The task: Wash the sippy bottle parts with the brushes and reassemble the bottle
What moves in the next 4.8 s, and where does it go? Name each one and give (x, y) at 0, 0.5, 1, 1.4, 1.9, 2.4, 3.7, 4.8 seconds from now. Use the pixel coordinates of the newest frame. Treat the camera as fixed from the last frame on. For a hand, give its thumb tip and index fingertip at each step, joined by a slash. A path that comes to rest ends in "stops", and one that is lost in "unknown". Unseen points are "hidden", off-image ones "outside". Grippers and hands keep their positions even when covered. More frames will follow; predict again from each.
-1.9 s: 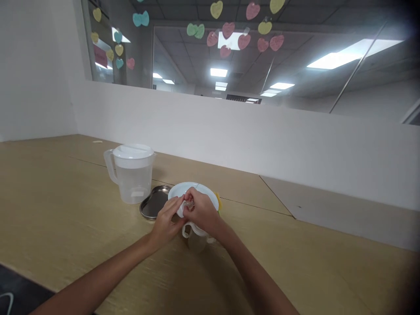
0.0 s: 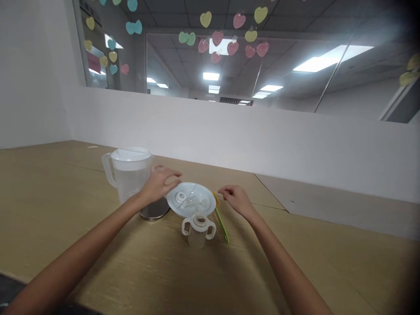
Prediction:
translucent lidded pitcher: (132, 174) (132, 174) (150, 170) (167, 167) (164, 173) (157, 171) (181, 186) (142, 173)
left hand: (177, 180)/(180, 176) (115, 151)/(127, 160) unknown
right hand: (220, 191)/(217, 196) (236, 213)/(230, 213) (234, 216)/(229, 217) (232, 219)/(226, 220) stops

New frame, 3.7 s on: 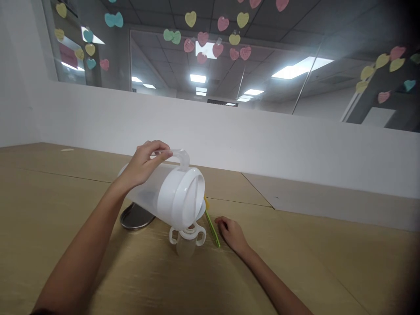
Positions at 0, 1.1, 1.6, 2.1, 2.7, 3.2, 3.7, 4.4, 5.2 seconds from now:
translucent lidded pitcher: (165, 192) (123, 178) (119, 179) (114, 181) stops
yellow sponge brush with green handle: (211, 222) (211, 222) (211, 222) (211, 215) (215, 208) (210, 203) (209, 203) (204, 209) (208, 205)
weighted straw with round disc: (183, 209) (183, 209) (183, 209) (183, 209) (186, 199) (188, 191) (191, 176) stops
left hand: (170, 151)/(170, 156) (104, 151)/(110, 159) unknown
right hand: (222, 223)/(215, 223) (221, 221)/(215, 223) (217, 221)/(212, 226) (214, 224)/(213, 228) (216, 218)/(214, 220) (218, 218)/(211, 215) stops

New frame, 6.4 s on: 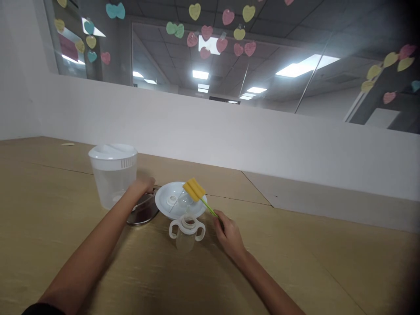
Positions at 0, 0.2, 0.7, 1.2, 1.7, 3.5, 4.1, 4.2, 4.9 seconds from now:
yellow sponge brush with green handle: (205, 203) (204, 203) (207, 201) (212, 199) (209, 204) (226, 194) (221, 197) (217, 199) (225, 197)
clear dome cap: hidden hidden hidden hidden (186, 174) (148, 194) stops
clear silicone nipple: hidden hidden hidden hidden hidden (183, 203) (192, 192) (198, 182) (146, 203)
left hand: (154, 192)/(153, 190) (169, 184)/(170, 183) (182, 200)/(188, 193) (186, 201)/(191, 192) (186, 172)/(197, 174) (151, 193)/(160, 177) (194, 195)/(193, 195) (196, 179)/(195, 182) (146, 203)/(147, 201)
right hand: (216, 218)/(210, 213) (216, 218)/(209, 213) (218, 216)/(212, 212) (221, 213)/(216, 210) (219, 219)/(214, 211) (230, 207)/(225, 208) (225, 210)/(220, 211) (222, 211)/(217, 213) (228, 212)/(223, 212)

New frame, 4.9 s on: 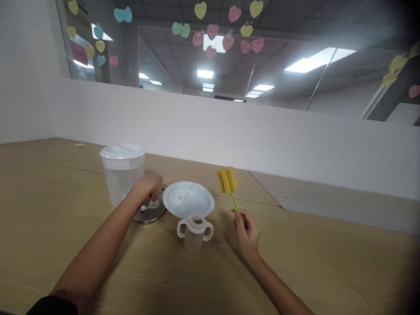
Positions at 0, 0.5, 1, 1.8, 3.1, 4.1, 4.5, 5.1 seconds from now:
yellow sponge brush with green handle: (233, 198) (231, 197) (228, 200) (218, 210) (221, 206) (221, 206) (220, 207) (204, 219)
sippy bottle with white handles: (194, 232) (194, 232) (194, 232) (194, 232) (194, 232) (193, 236) (192, 234) (159, 206)
white screw collar ring: (179, 199) (179, 199) (184, 193) (196, 179) (155, 209) (153, 212) stops
left hand: (154, 203)/(155, 200) (163, 193)/(167, 189) (179, 188)/(177, 188) (199, 175)/(201, 175) (157, 209)/(161, 193) (200, 251)/(198, 221) (198, 251)/(195, 220) (173, 213)/(171, 193)
right hand: (236, 213)/(231, 213) (235, 214)/(231, 213) (232, 215)/(228, 214) (228, 224)/(224, 219) (230, 220)/(226, 217) (230, 221)/(226, 218) (229, 222)/(225, 219) (224, 230)/(220, 229)

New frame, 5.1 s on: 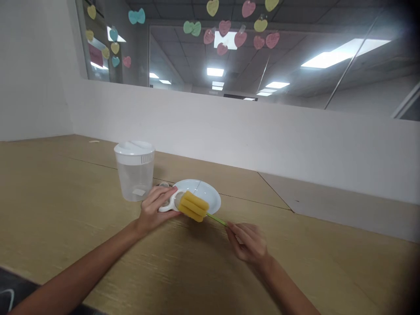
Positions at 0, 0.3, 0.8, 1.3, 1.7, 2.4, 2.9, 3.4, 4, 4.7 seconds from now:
yellow sponge brush with green handle: (210, 216) (208, 223) (202, 219) (200, 215) (208, 208) (179, 241) (237, 235) (245, 195) (234, 210) (233, 214)
sippy bottle with white handles: (167, 201) (174, 210) (175, 209) (173, 206) (163, 190) (152, 177) (155, 180) (166, 182) (188, 181) (192, 225)
left hand: (181, 208)/(179, 189) (181, 214)/(188, 204) (185, 217)/(189, 201) (184, 215)/(186, 197) (173, 193)/(169, 178) (163, 179)/(152, 163) (168, 182)/(157, 166) (177, 186)/(169, 171) (197, 188)/(199, 173) (199, 235)/(195, 211)
right hand: (230, 229)/(226, 227) (228, 232)/(223, 231) (223, 232)/(219, 227) (222, 231)/(217, 225) (231, 226)/(228, 222) (193, 274)/(190, 259) (263, 264)/(251, 251) (255, 209)/(253, 207) (241, 223)/(239, 226) (233, 223)/(235, 229)

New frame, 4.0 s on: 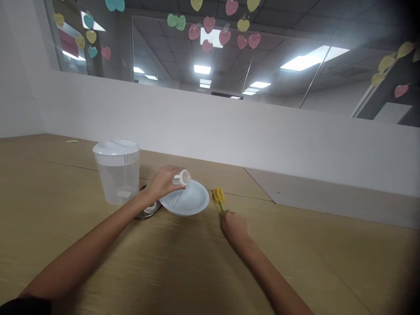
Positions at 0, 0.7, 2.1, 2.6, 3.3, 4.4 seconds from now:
yellow sponge brush with green handle: (222, 206) (220, 210) (218, 213) stops
sippy bottle with white handles: (177, 179) (182, 223) (180, 227) stops
weighted straw with round disc: (141, 204) (141, 204) hidden hidden (170, 167) (182, 172)
thin wire straw brush: (181, 195) (181, 195) (181, 195) (181, 195) (181, 197) (214, 164)
left hand: (185, 186)/(188, 171) (188, 233)/(184, 210) (158, 194)/(151, 209) (154, 190)/(152, 197) (177, 171)/(171, 168) (183, 173)/(185, 173)
right hand: (229, 217)/(227, 220) (222, 218)/(224, 223) (218, 215)/(223, 227) (218, 216)/(224, 227) (184, 190)/(188, 189) (215, 149)/(204, 168)

